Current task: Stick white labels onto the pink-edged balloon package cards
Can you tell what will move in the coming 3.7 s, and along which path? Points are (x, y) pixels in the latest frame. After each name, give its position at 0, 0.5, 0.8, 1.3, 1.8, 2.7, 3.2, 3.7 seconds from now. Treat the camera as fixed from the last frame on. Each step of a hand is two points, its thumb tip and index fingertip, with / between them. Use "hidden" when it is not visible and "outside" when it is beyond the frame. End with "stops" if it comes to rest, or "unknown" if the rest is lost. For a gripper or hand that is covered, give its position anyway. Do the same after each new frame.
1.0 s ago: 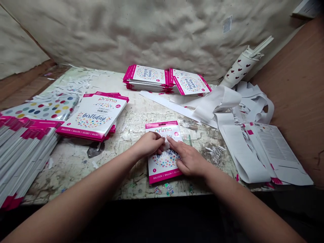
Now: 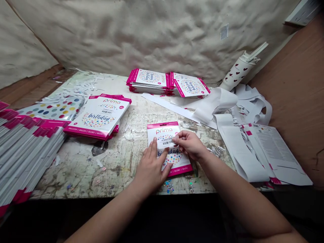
bundle of pink-edged balloon packages: (168, 148) (168, 148) (168, 148) (150, 144) (94, 115) stops
white paper band strip: (163, 142) (164, 143) (164, 143) (150, 136) (97, 109) stops
white paper band strip: hidden hidden hidden hidden (163, 104) (162, 102) (166, 101) (151, 144)
white barcode label: (167, 141) (169, 143) (169, 142) (154, 136) (100, 109) stops
left hand: (170, 164)/(168, 148) (171, 168)/(173, 153) (166, 164)/(164, 149) (124, 147)/(124, 130) (76, 158)/(76, 147) (115, 160)/(118, 152) (124, 157)/(128, 149) (156, 170)/(156, 148)
right hand: (171, 138)/(177, 139) (173, 141)/(176, 134) (175, 151)/(182, 137) (166, 136)/(164, 134) (134, 109)/(138, 111) (171, 110)/(172, 110) (173, 108)/(171, 108) (184, 106)/(183, 92)

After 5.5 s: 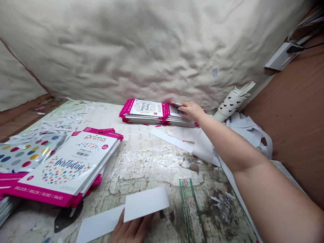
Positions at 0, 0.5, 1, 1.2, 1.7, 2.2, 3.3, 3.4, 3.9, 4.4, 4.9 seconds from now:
bundle of pink-edged balloon packages: (181, 108) (184, 109) outside (177, 222) outside (226, 201) (169, 199) stops
white paper band strip: hidden (139, 206) (163, 191) (172, 186) (188, 176) stops
white barcode label: hidden hidden hidden hidden hidden hidden hidden hidden (224, 142) (229, 145) (237, 156)
long white label backing ribbon: (210, 143) (210, 143) (210, 143) (210, 143) (210, 143) (210, 143) (210, 143) (223, 140) (224, 136) (226, 138) (220, 138)
right hand: (182, 116)/(179, 110) (189, 112)/(184, 106) (209, 229)/(195, 231) (231, 234)/(230, 206) outside (236, 223)/(232, 211) (235, 142)/(237, 141) (228, 139)/(231, 137) (232, 141)/(231, 137) (238, 145)/(235, 141) (244, 163)/(240, 163)

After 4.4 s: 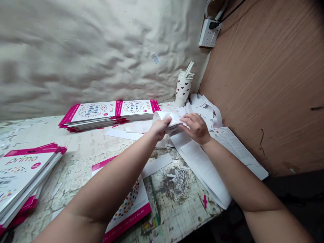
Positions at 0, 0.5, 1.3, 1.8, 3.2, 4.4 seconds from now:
bundle of pink-edged balloon packages: (126, 197) (126, 197) (126, 197) (126, 197) (120, 196) (119, 194)
white paper band strip: (154, 166) (154, 166) (155, 170) (149, 170) (120, 176) (124, 185)
white barcode label: (175, 127) (176, 136) (138, 146) (134, 139) (109, 185) (116, 180)
left hand: (172, 117)/(173, 117) (168, 111)/(171, 115) (76, 223)/(72, 216) (79, 209)/(78, 212) (118, 191)/(115, 196) (122, 216)/(123, 193)
right hand: (181, 125)/(180, 122) (182, 139)/(180, 141) (159, 173)/(145, 146) (141, 169)/(141, 139) (132, 212)/(110, 188) (133, 209)/(121, 179)

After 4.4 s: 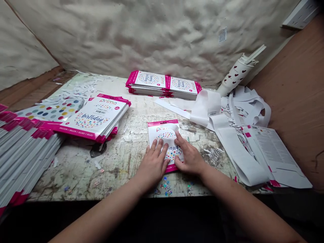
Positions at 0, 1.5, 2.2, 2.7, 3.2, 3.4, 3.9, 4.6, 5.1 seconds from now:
bundle of pink-edged balloon packages: (166, 145) (167, 148) (176, 160) (102, 111) (88, 120) stops
white paper band strip: (167, 141) (166, 141) (174, 154) (105, 103) (92, 114) stops
white paper band strip: (173, 108) (173, 108) (173, 108) (173, 108) (163, 104) (168, 106) (170, 106) (157, 141) (139, 140)
white barcode label: (173, 132) (169, 141) (176, 153) (111, 103) (95, 114) stops
left hand: (168, 159)/(168, 145) (159, 154)/(150, 141) (151, 167)/(153, 156) unknown
right hand: (178, 157)/(177, 133) (180, 151)/(184, 139) (180, 146)/(190, 129) (131, 103)/(129, 108) (164, 111)/(165, 109) (177, 114)/(176, 111) (179, 113)/(176, 112) (157, 105)/(159, 98) (150, 84)/(147, 79)

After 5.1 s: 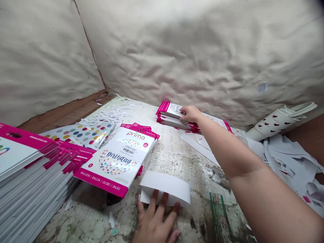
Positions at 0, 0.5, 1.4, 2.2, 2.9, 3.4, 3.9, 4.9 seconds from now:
bundle of pink-edged balloon packages: (176, 111) (177, 107) (179, 102) outside outside (241, 234) (212, 221) (196, 202)
white paper band strip: (166, 188) (168, 189) (167, 189) hidden outside outside (172, 196) (168, 193)
left hand: (179, 229)/(179, 205) (175, 226)/(178, 206) (179, 227)/(179, 207) (216, 212)/(216, 208) outside/(219, 218) outside/(221, 224) (167, 228)/(165, 196) (163, 191)/(158, 195)
right hand: (182, 118)/(179, 112) (184, 110)/(182, 107) (190, 109)/(185, 106) outside outside outside (226, 214)/(216, 194) (203, 193)/(205, 182)

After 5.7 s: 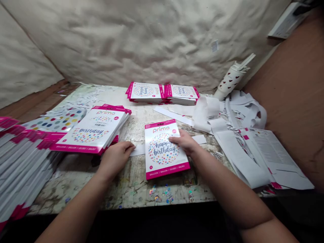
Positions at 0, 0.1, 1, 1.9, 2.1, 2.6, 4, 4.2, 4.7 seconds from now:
white paper band strip: (140, 149) (139, 149) (192, 137) (192, 137) (192, 137) (183, 141) (152, 136) (160, 136) (161, 142)
white barcode label: hidden hidden (219, 108) (222, 111) (226, 116) (182, 120) (154, 134) (160, 129) (160, 139)
long white label backing ribbon: (209, 113) (209, 113) (211, 104) (213, 107) (207, 106) (204, 112) stops
left hand: (134, 147)/(133, 151) (134, 146)/(133, 148) (218, 107)/(211, 106) (219, 103)/(218, 103) (213, 96)/(212, 100) (137, 154)/(136, 144) (156, 144)/(153, 148) (157, 146)/(155, 149) (158, 143)/(157, 148)
right hand: (168, 140)/(168, 134) (165, 141)/(168, 134) (226, 102)/(230, 101) (230, 114)/(225, 114) (228, 129)/(227, 119) (193, 140)/(184, 123) (161, 161)/(156, 134) (170, 156)/(162, 133) (172, 159)/(161, 137)

